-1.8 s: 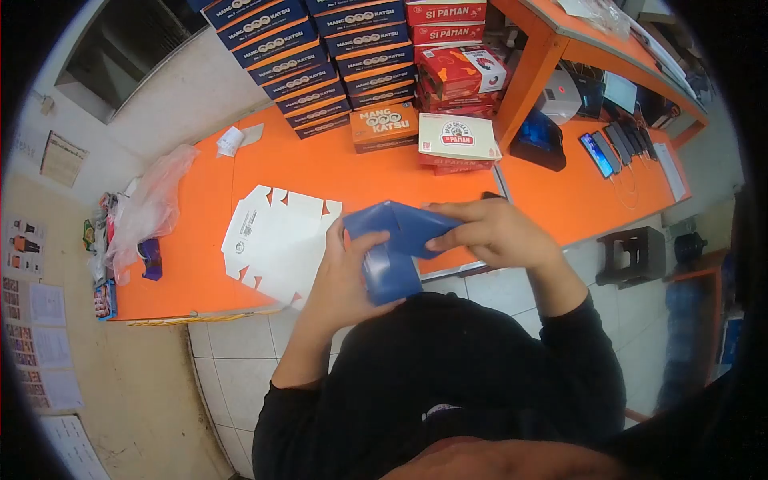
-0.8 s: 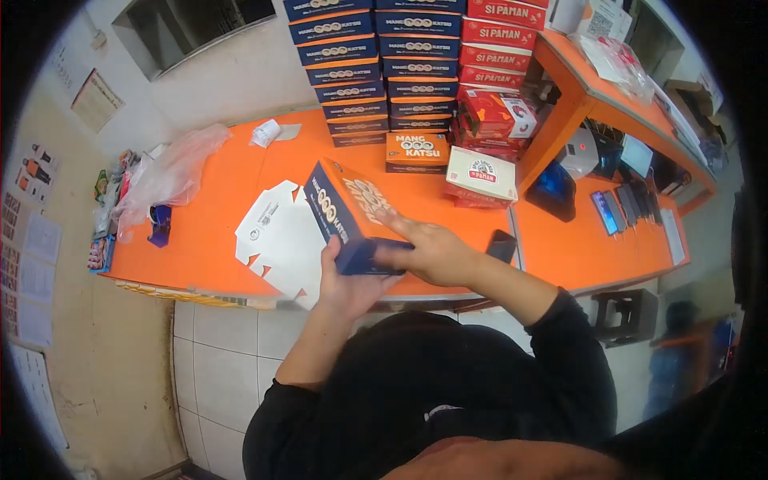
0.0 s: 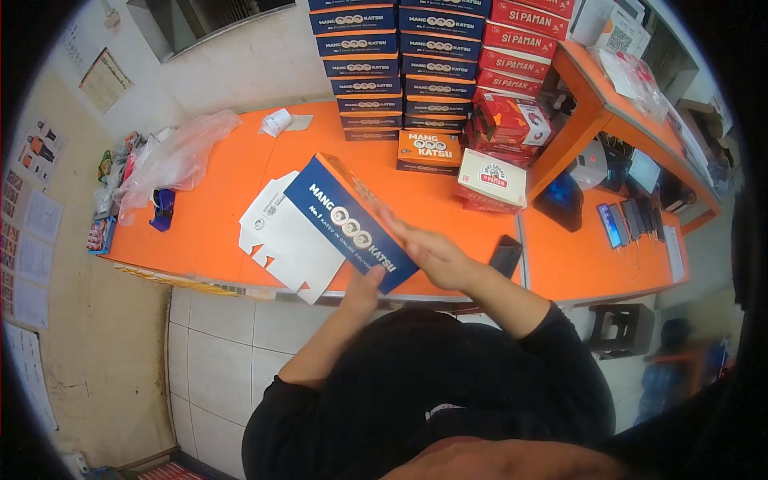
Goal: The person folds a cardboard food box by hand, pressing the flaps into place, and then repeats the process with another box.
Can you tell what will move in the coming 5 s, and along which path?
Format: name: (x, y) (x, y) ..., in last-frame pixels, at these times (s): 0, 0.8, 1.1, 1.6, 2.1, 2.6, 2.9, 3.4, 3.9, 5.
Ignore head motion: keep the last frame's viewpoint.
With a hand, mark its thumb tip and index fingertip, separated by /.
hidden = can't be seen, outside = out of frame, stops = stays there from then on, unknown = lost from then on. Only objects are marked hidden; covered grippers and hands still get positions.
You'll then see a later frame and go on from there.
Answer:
blue and orange Mang Katsu box: (354, 222) (427, 136) stops
blue and orange Mang Katsu box: (288, 242) (292, 217) (298, 227) (309, 231) (309, 235) (276, 289) (308, 253) (272, 291) (205, 258) (182, 279)
left hand: (384, 265)/(376, 233) (333, 246)/(330, 245) (348, 237)/(348, 236) (341, 225)/(342, 223) (295, 242)/(335, 195) (393, 246)/(377, 213) (387, 242)/(377, 209) (338, 245)/(339, 222) (293, 301)/(286, 235) (237, 242)/(246, 224)
right hand: (393, 258)/(385, 204) (422, 151)/(410, 126) (345, 214)/(340, 202) (381, 254)/(384, 248) (390, 247)/(351, 261) (420, 288)/(422, 274) (401, 267)/(402, 242) (344, 252)/(330, 234) (292, 229)/(278, 199) (261, 260)/(241, 247)

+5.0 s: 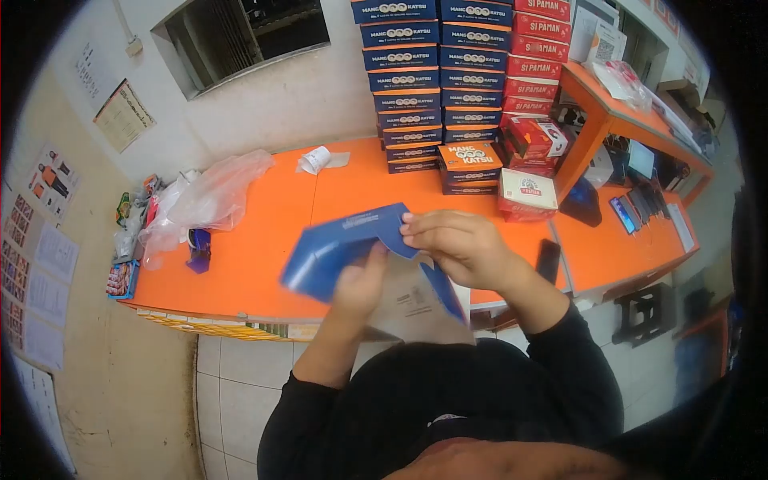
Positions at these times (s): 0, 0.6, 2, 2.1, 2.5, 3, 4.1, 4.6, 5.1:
blue and orange Mang Katsu box: (372, 264) (357, 258) (514, 265) (513, 261) (508, 270) (495, 270) (485, 270) (498, 265) (518, 247)
cream and red Si Paman box: (528, 191) (528, 191) (528, 191) (528, 191) (537, 228) (534, 185) (542, 187) stops
left hand: (382, 243)/(383, 227) (406, 262)/(402, 254) (489, 295)/(492, 295) (498, 288)/(504, 285) (500, 293)/(503, 259) (482, 298)/(487, 260) (466, 291)/(478, 270) (512, 294)/(502, 249) (523, 281)/(508, 226)
right hand: (425, 250)/(414, 236) (421, 252)/(426, 250) (528, 236)/(520, 229) (530, 266)/(519, 258) (542, 252)/(527, 218) (531, 201)/(525, 170) (508, 288)/(498, 267) (503, 256)/(494, 247) (549, 252)/(534, 238)

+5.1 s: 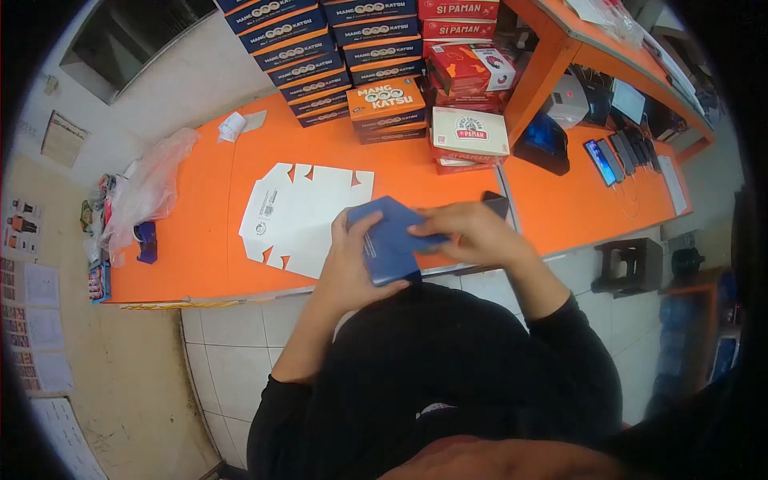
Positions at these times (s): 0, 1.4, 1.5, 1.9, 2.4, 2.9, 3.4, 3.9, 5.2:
blue and orange Mang Katsu box: (390, 240) (358, 246) (358, 249) (339, 217) (325, 217) (315, 215) (391, 250) (408, 244) (367, 89)
left hand: (401, 283)/(375, 212) (323, 280)/(300, 190) (339, 275)/(320, 203) (373, 269)/(369, 208) (299, 235)/(355, 214) (351, 256)/(352, 222) (362, 255)/(344, 223) (383, 272)/(393, 250) (335, 216)/(338, 203)
right hand: (442, 245)/(414, 228) (404, 288)/(353, 233) (404, 291)/(355, 235) (379, 243)/(364, 176) (375, 241)/(363, 202) (368, 238)/(352, 185) (421, 271)/(390, 236) (446, 276)/(407, 258) (326, 171)/(311, 155)

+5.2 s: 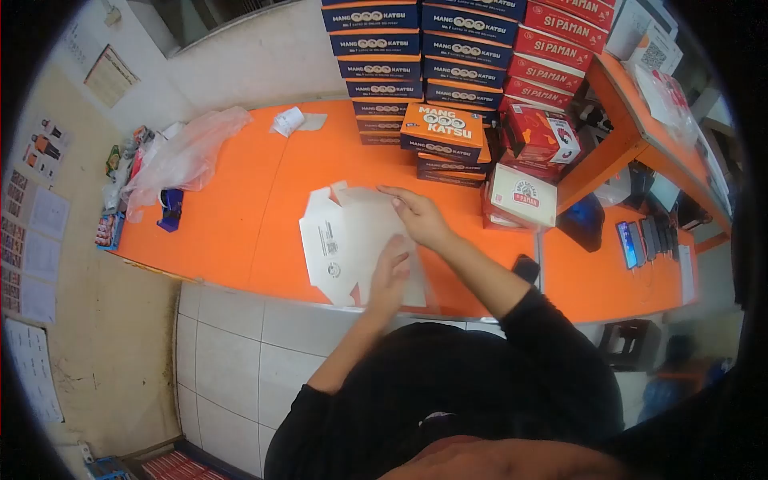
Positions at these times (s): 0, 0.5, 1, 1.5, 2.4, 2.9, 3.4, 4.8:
blue and orange Mang Katsu box: (360, 246) (398, 333) (403, 376) (396, 410) (419, 382) (400, 451) (394, 424) (393, 251)
left hand: (393, 254)/(395, 240) (405, 271)/(393, 240) (418, 285)/(406, 245) (425, 315)/(422, 271) (352, 276)/(396, 248) (282, 280)/(343, 241) (377, 273)/(379, 260) (394, 292)/(391, 286)
right hand: (394, 206)/(383, 186) (429, 263)/(435, 253) (439, 290)/(445, 269) (411, 306)/(408, 295) (422, 337)/(409, 318) (427, 351)/(413, 351) (424, 300)/(417, 292) (416, 302)/(409, 296)

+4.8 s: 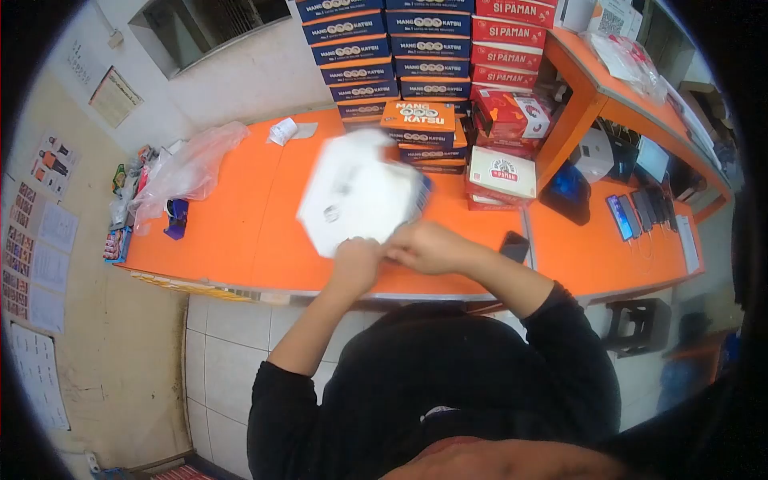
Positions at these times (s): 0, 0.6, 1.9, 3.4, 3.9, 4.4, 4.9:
blue and orange Mang Katsu box: (360, 196) (404, 271) (415, 260) (399, 261) (412, 258) (404, 258) (368, 228)
left hand: (380, 262)/(377, 257) (396, 292)/(398, 258) (398, 270)/(377, 233) (394, 292)/(374, 235) (391, 303)/(377, 281) (383, 295)/(363, 278) (334, 238)/(380, 212)
right hand: (395, 260)/(389, 256) (432, 299)/(411, 272) (444, 246)/(451, 232) (415, 311)/(407, 259) (428, 301)/(420, 288) (426, 304)/(411, 286) (399, 271)/(382, 231)

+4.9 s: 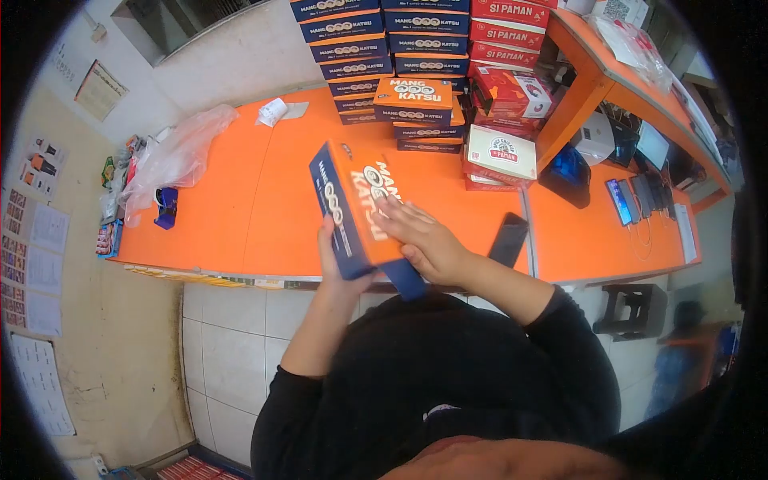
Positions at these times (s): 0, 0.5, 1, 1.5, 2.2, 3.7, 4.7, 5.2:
blue and orange Mang Katsu box: (362, 214) (366, 201) (353, 204) (358, 183) (415, 70) hidden hidden hidden
left hand: (327, 226)/(376, 195) (336, 231)/(388, 218) (385, 263)/(380, 228) (402, 236)/(396, 212) (360, 95)/(367, 97) (551, 261)/(563, 239) unknown
right hand: (397, 259)/(377, 217) (404, 220)/(401, 175) (400, 219)/(387, 184) (396, 211)/(384, 159) (432, 90)/(415, 62) (543, 337)/(542, 335) (562, 286)/(561, 292) (567, 284)/(564, 286)

